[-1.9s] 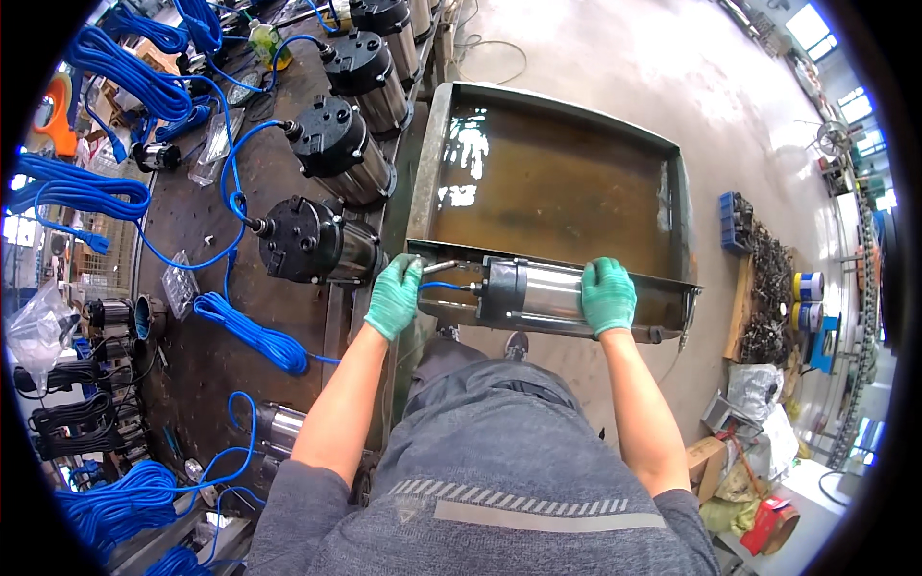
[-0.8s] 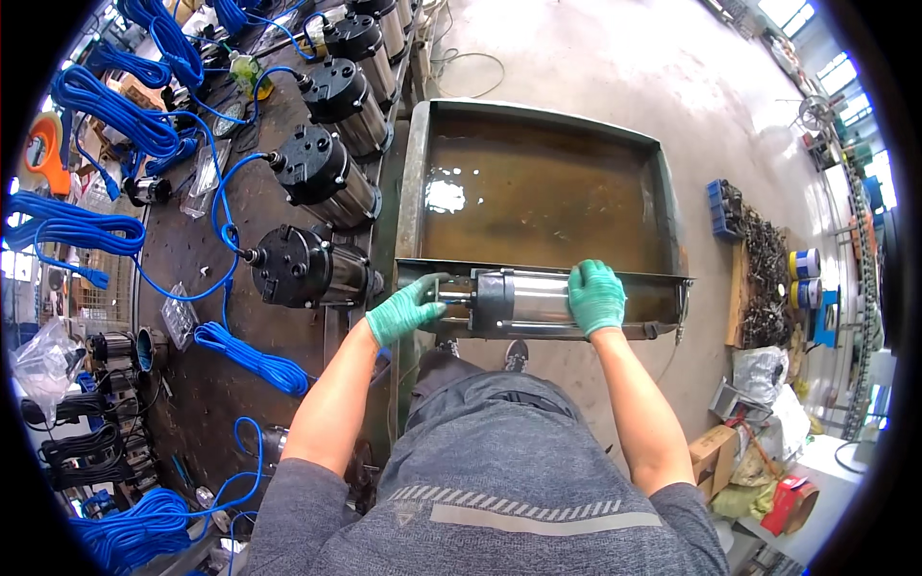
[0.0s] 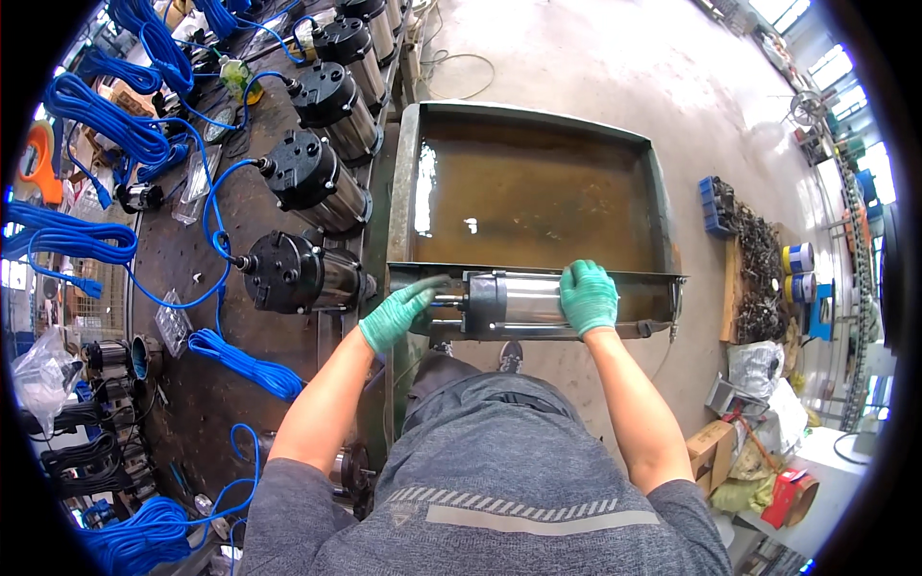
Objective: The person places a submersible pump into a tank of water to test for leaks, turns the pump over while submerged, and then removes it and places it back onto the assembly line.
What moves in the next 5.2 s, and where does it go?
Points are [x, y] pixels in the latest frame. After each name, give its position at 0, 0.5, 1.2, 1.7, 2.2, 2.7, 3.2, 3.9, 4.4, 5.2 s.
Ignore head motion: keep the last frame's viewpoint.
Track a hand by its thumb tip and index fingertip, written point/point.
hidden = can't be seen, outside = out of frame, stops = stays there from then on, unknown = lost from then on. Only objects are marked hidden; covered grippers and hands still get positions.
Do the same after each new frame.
thin metal air valve tube: [445, 300] [440, 300] [443, 301] [444, 299] [444, 299] [442, 301] [437, 303] [443, 303] [441, 303] [422, 301]
left hand: [433, 290]/[444, 282] [435, 311]/[435, 281] [438, 317]/[429, 304] [437, 315]/[433, 300] [433, 295]/[436, 300] [436, 298]/[438, 310] [438, 315]/[433, 312] [427, 303]/[433, 285] [436, 315]/[430, 293] [417, 307]/[417, 288]

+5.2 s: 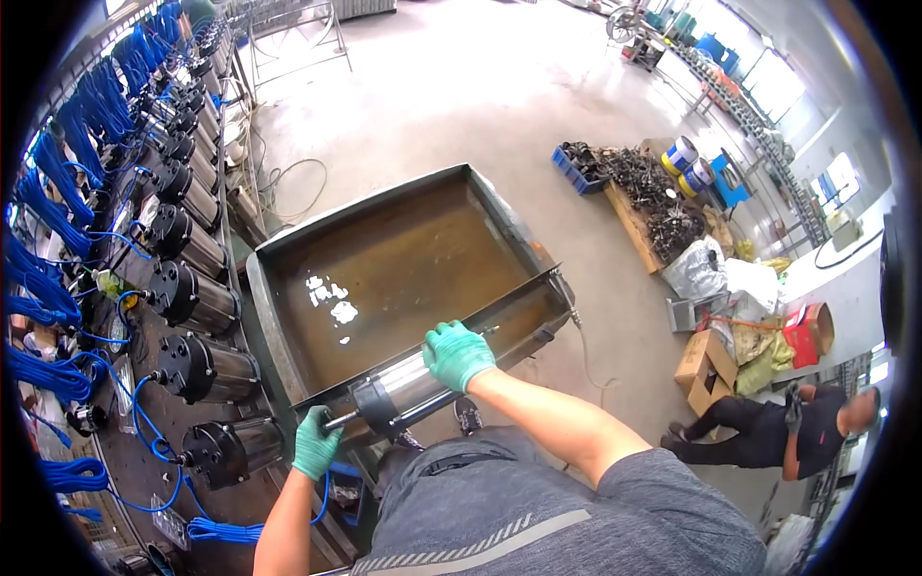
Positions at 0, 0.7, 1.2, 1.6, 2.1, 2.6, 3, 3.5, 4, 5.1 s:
left hand: [339, 427]/[330, 412] [346, 417]/[342, 421] [343, 415]/[344, 419] [352, 431]/[343, 424] [344, 420]/[350, 424] [352, 429]/[339, 430] [353, 424]/[341, 423] [346, 426]/[341, 415] [348, 435]/[331, 420] [337, 430]/[306, 412]
right hand: [429, 346]/[437, 342] [432, 347]/[440, 342] [433, 342]/[443, 340] [435, 342]/[443, 338] [436, 342]/[444, 338] [435, 342]/[443, 338] [435, 342]/[443, 339] [432, 342]/[441, 339] [429, 344]/[439, 340] [579, 309]/[587, 312]

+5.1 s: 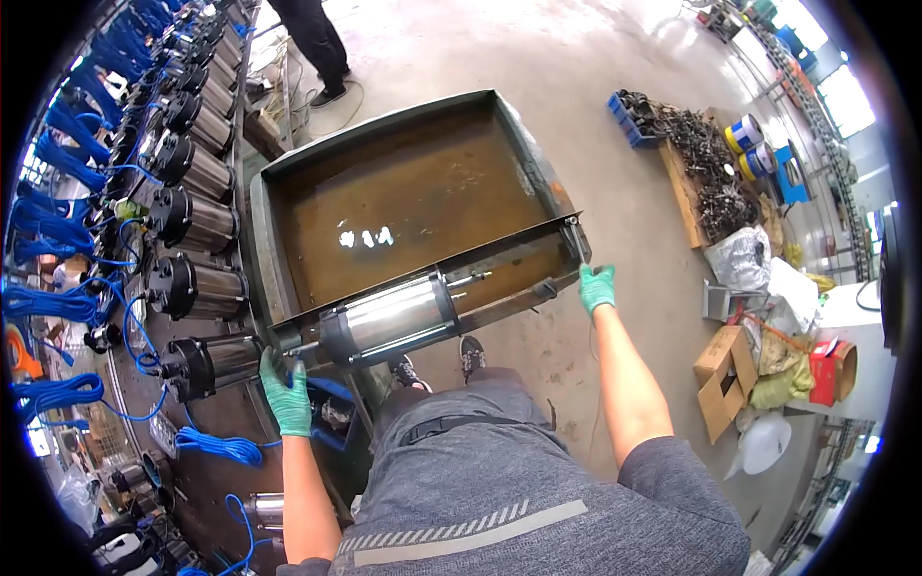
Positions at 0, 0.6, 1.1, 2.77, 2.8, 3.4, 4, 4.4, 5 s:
metal air chuck on a hose: [579, 245] [345, 358] [296, 413] [293, 401] [292, 397] [562, 249] [563, 240] stops
dark metal lifting hook: [546, 291] [546, 291] [546, 291] [546, 291] [546, 291] [546, 291] [528, 287] [538, 288] [566, 298]
left hand: [303, 365]/[275, 345] [316, 348]/[325, 329] [260, 371]/[273, 379] [259, 358]/[269, 363] [250, 361]/[260, 363] [367, 341]/[352, 314] [370, 353]/[354, 322] [378, 350]/[358, 319] [306, 410]/[300, 406]
right hand: [583, 264]/[592, 269] [380, 382]/[374, 367] [364, 353]/[360, 326] [409, 298]/[406, 279] [407, 297]/[403, 279] [575, 279]/[577, 273] [540, 291]/[546, 281] [552, 304]/[557, 292] [610, 298]/[603, 304]

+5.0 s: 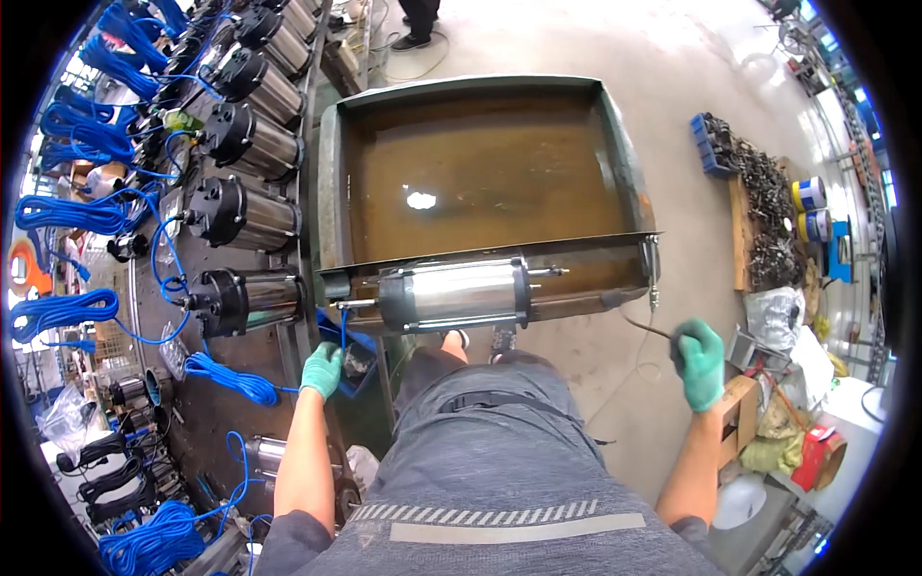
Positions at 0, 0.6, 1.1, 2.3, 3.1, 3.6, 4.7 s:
steel submersible pump with black end caps: [454, 294] [454, 294] [453, 294] [463, 205] [471, 216] stops
thin metal air valve tube: [356, 304] [356, 304] [356, 304] [380, 219] [400, 225] stops
dark metal lifting hook: [651, 328] [585, 280] [555, 262] [532, 159] [530, 174] [540, 189] [542, 190]
bundled blue power cable: [232, 380] [232, 380] [232, 380] [286, 364] [287, 370] [256, 364] [262, 367]
left hand: [340, 351]/[334, 345] [356, 333]/[361, 340] [337, 311]/[347, 326] [369, 221]/[371, 235] [390, 238]/[390, 236] [392, 239]/[384, 248] [392, 242]/[384, 251]
right hand: [685, 340]/[676, 344] [594, 260]/[586, 269] [591, 243]/[577, 248] [563, 126]/[552, 131] [543, 159]/[540, 180] [551, 199]/[556, 199] [562, 196]/[565, 200]

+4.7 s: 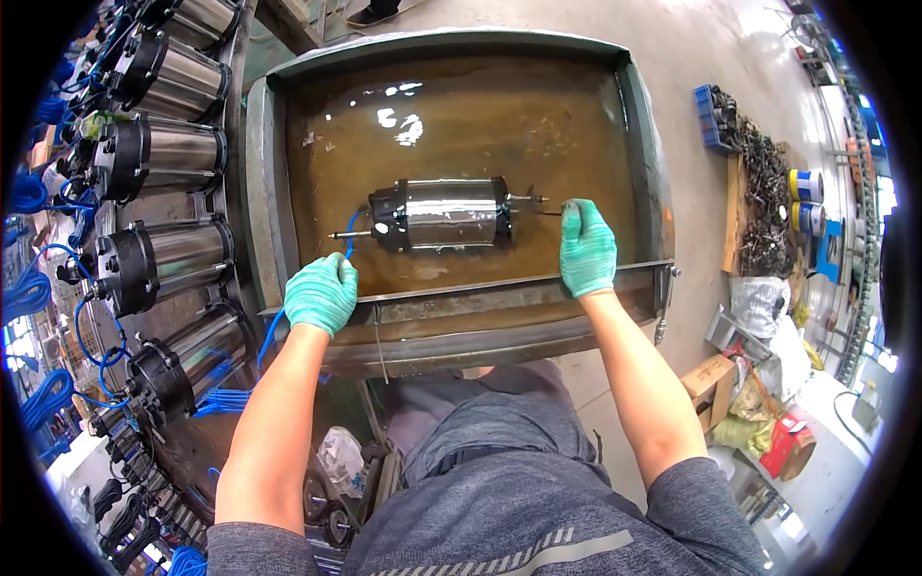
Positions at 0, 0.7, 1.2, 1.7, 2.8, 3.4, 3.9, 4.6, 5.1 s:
bundled blue power cable: [226, 402] [226, 401] [226, 401] [250, 402] [271, 397] [250, 404] [224, 403] stops
left hand: [346, 260]/[339, 267] [346, 261]/[339, 268] [342, 262]/[335, 270] [336, 262]/[334, 267] [327, 262]/[329, 268] [337, 262]/[331, 271] [346, 260]/[338, 269] stops

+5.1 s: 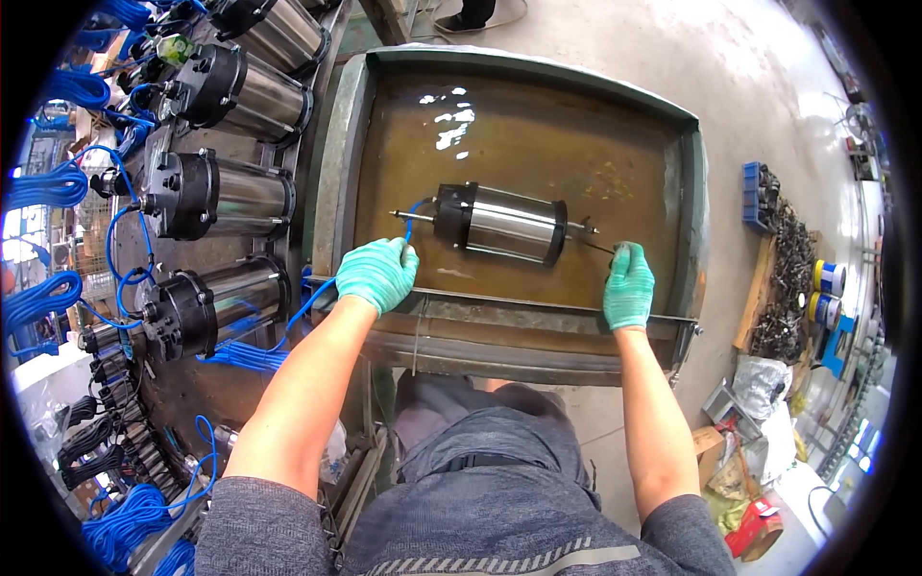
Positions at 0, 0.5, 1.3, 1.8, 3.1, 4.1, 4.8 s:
steel submersible pump with black end caps: [500, 223] [502, 227] [471, 296] [456, 381] [465, 326] [472, 330] [482, 333]
thin metal air valve tube: [412, 216] [417, 218] [329, 267] [342, 346] [331, 298] [360, 315] [379, 321]
dark metal lifting hook: [596, 246] [601, 246] [673, 281] [626, 361] [631, 373] hidden hidden
bundled blue power cable: [248, 354] [241, 360] [232, 418] [230, 425] [232, 337] [227, 348] [227, 348]
left hand: [408, 247]/[397, 256] [416, 244]/[405, 251] [186, 306]/[233, 322] [236, 370]/[277, 379] [285, 329]/[276, 317] [350, 344]/[349, 313] [364, 304]/[367, 323]
right hand: [622, 249]/[619, 249] [631, 241]/[618, 238] [796, 254]/[755, 270] [728, 324]/[689, 348] [608, 424]/[608, 409] [608, 337]/[617, 330] [589, 340]/[596, 340]

